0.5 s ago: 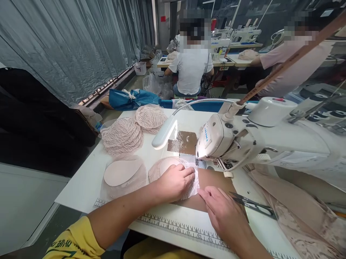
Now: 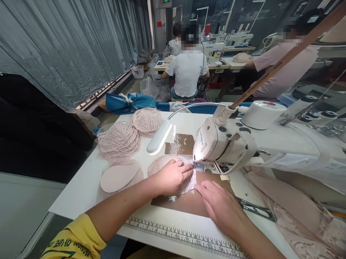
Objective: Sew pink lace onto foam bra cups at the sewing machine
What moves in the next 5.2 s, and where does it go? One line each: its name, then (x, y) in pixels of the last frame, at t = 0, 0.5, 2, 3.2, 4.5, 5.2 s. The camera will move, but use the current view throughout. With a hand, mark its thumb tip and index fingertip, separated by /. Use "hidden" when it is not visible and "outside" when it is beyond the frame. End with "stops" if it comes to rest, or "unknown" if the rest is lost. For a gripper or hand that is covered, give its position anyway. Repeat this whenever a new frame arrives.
pink foam bra cup with lace: (172, 173) (172, 166) (177, 186) (176, 178) (176, 178) (175, 175)
left hand: (185, 182)/(193, 172) (185, 179)/(195, 175) (186, 176)/(182, 176) (184, 179)/(191, 173) (183, 184)/(191, 179) (188, 180)/(186, 183)
right hand: (208, 194)/(198, 195) (208, 186)/(195, 180) (209, 178)/(199, 173) (200, 188)/(194, 188) (207, 188)/(197, 192) (205, 190)/(197, 192)

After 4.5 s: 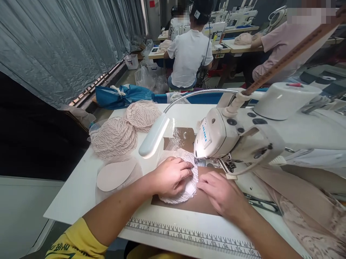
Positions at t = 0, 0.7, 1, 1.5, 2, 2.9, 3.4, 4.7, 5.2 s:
pink foam bra cup with lace: (176, 176) (175, 173) (175, 172) (176, 171) (176, 173) (176, 175) (178, 174) (178, 173) (179, 169)
left hand: (184, 182)/(192, 176) (189, 178)/(187, 181) (189, 180)/(188, 183) (188, 177)/(187, 181) (192, 184)/(194, 185) (191, 180)/(196, 170) (173, 157)/(169, 158) (187, 174)/(184, 169) (181, 166)/(179, 160)
right hand: (210, 186)/(199, 189) (207, 187)/(199, 189) (211, 185)/(198, 182) (206, 188)/(196, 189) (213, 185)/(199, 184) (207, 180)/(197, 178) (205, 187)/(194, 182) (210, 182)/(196, 178) (208, 176)/(197, 169)

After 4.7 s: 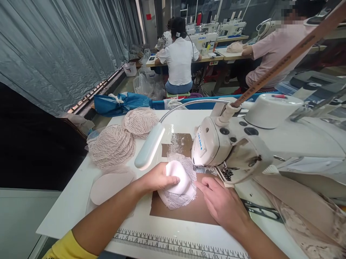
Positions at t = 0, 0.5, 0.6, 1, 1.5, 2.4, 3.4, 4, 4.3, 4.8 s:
pink foam bra cup with lace: (177, 181) (177, 176) (178, 174) (177, 172) (175, 169) stops
left hand: (185, 182)/(182, 176) (179, 173)/(177, 167) (178, 171)/(177, 163) (175, 169)/(174, 159) (171, 167)/(171, 156) (173, 185)/(169, 189) (184, 189)/(183, 188) (191, 186)/(195, 179) (192, 183)/(194, 176) (175, 189)/(187, 184)
right hand: (209, 189)/(195, 185) (207, 183)/(195, 175) (208, 185)/(196, 177) (208, 185)/(196, 177) (207, 187)/(193, 179) (209, 186)/(196, 179) (203, 188)/(189, 180) (208, 189)/(194, 185) (207, 186)/(195, 181) (204, 182)/(196, 174)

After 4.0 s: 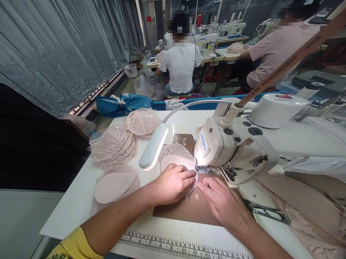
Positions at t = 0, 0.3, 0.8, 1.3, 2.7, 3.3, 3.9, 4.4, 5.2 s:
pink foam bra cup with lace: (178, 169) (177, 168) (178, 167) (179, 166) (177, 169) (176, 165) (175, 162) (172, 153) (163, 149)
left hand: (194, 187)/(198, 179) (195, 184)/(197, 177) (178, 189)/(189, 185) (180, 186)/(186, 184) (189, 185)/(196, 177) (191, 180)/(194, 173) (191, 178)/(194, 172) (183, 166)/(187, 159) (158, 139)/(162, 133)
right hand: (211, 190)/(197, 186) (210, 187)/(197, 182) (207, 182)/(198, 174) (198, 183)/(194, 186) (208, 190)/(197, 184) (209, 185)/(196, 177) (210, 183)/(198, 174) (206, 185)/(198, 177) (152, 212)/(136, 201)

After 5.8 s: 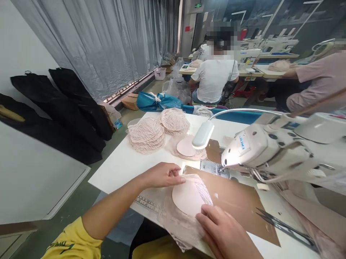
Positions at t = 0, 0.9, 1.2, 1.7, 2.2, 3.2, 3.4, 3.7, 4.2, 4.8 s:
pink foam bra cup with lace: (187, 205) (211, 208) (206, 197) (200, 187) (198, 183) (197, 181) (197, 181) (198, 178) (200, 174) (200, 170)
left hand: (183, 180)/(182, 174) (221, 195)/(222, 189) (217, 190)/(221, 175) (213, 182)/(220, 171) (218, 189)/(219, 180) (218, 189)/(225, 183) (217, 189)/(225, 181) (217, 185)/(223, 178) (215, 181)/(223, 176) (214, 177)/(221, 171)
right hand: (206, 226)/(200, 228) (233, 194)/(224, 187) (232, 189)/(223, 180) (230, 187)/(222, 177) (234, 192)/(221, 183) (232, 188)/(221, 179) stops

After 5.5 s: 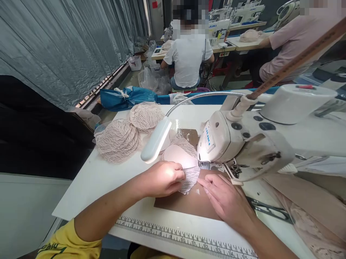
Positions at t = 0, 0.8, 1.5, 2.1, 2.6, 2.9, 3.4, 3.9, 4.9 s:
left hand: (183, 183)/(179, 183) (191, 179)/(198, 176) (193, 181)/(202, 173) (196, 181)/(197, 166) (196, 184)/(200, 172) (196, 185)/(199, 173) (192, 180)/(187, 181) (193, 185)/(194, 183) (194, 183)/(198, 179)
right hand: (210, 187)/(198, 180) (213, 186)/(198, 180) (215, 186)/(199, 178) (214, 181)/(200, 170) (214, 190)/(198, 181) (215, 190)/(199, 182) (213, 190)/(199, 182) (202, 195)/(193, 189) (214, 193)/(198, 185)

